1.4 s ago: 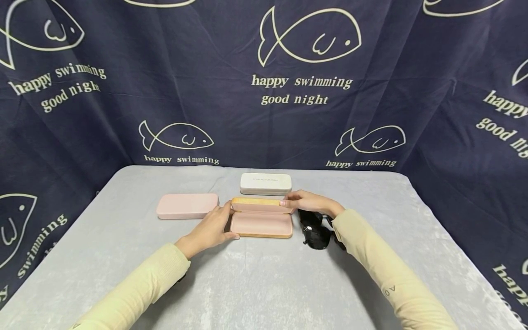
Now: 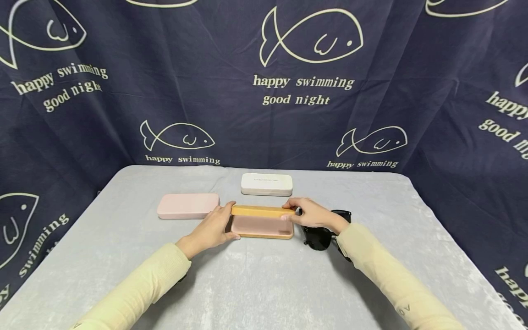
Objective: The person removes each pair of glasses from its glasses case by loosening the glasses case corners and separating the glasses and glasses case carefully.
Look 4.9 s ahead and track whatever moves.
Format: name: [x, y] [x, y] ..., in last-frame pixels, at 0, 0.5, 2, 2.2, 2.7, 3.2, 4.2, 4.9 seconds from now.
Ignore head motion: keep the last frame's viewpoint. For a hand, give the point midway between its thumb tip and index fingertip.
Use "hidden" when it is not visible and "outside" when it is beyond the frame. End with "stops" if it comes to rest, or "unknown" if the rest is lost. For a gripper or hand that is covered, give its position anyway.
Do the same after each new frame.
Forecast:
orange glasses case: [262, 222] [263, 222] [262, 224] [263, 223] [262, 221] [253, 221] [214, 229] [190, 231]
left hand: [242, 220] [242, 220] [244, 223] [244, 223] [244, 222] [233, 222] [194, 230] [170, 233]
right hand: [286, 214] [286, 217] [286, 226] [286, 226] [286, 222] [277, 221] [239, 230] [216, 233]

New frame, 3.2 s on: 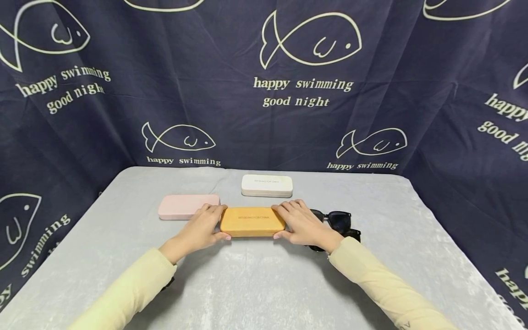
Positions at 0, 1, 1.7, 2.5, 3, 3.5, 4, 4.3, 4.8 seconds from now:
orange glasses case: [252, 222] [215, 229] [192, 230] [184, 232] stops
left hand: [233, 223] [194, 231] [171, 233] [161, 236] [162, 235] [173, 226] [199, 216] [214, 211] [234, 203]
right hand: [277, 222] [239, 231] [216, 234] [207, 238] [208, 237] [219, 225] [247, 209] [264, 204] [281, 194]

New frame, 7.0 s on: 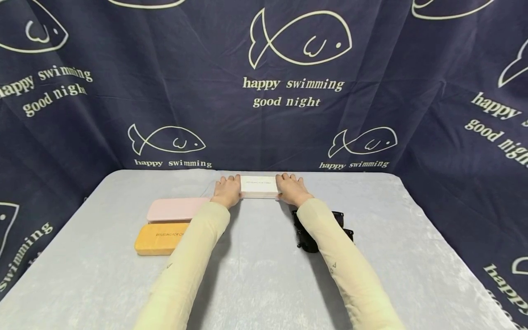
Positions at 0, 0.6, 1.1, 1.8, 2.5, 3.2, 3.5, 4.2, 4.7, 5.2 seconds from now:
white glasses case: [258, 187] [258, 187] [260, 187] [261, 196] [260, 208] [258, 221] stops
left hand: [245, 188] [245, 188] [245, 187] [245, 192] [243, 208] [241, 220] stops
right hand: [281, 188] [281, 189] [282, 188] [283, 197] [282, 210] [280, 222] stops

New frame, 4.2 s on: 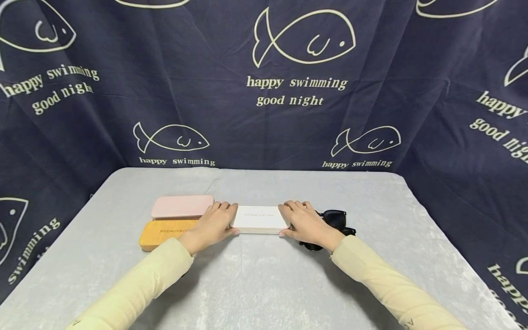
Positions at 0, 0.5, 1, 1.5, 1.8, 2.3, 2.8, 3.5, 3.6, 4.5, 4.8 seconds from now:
right hand: [283, 221] [282, 222] [282, 222] [282, 221] [282, 220] [282, 218] [282, 214] [282, 209] [282, 209] [282, 201] [282, 196]

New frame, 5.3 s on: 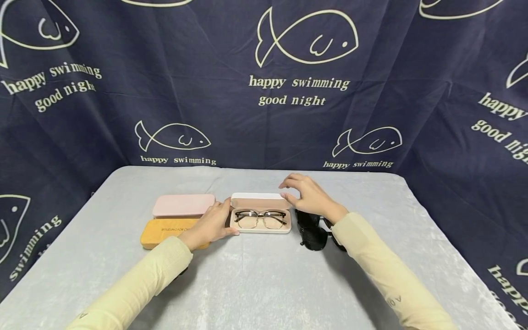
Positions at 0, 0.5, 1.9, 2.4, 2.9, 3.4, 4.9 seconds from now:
right hand: [285, 192] [278, 204] [267, 220] stops

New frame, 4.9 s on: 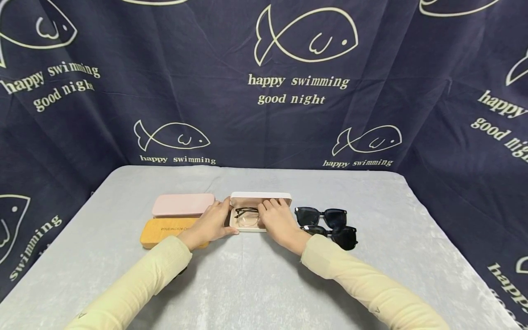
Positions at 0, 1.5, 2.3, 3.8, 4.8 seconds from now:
clear-lens eyeglasses: [259, 216] [262, 241] [263, 248] stops
right hand: [265, 217] [275, 241] [275, 247] [286, 193] [285, 195]

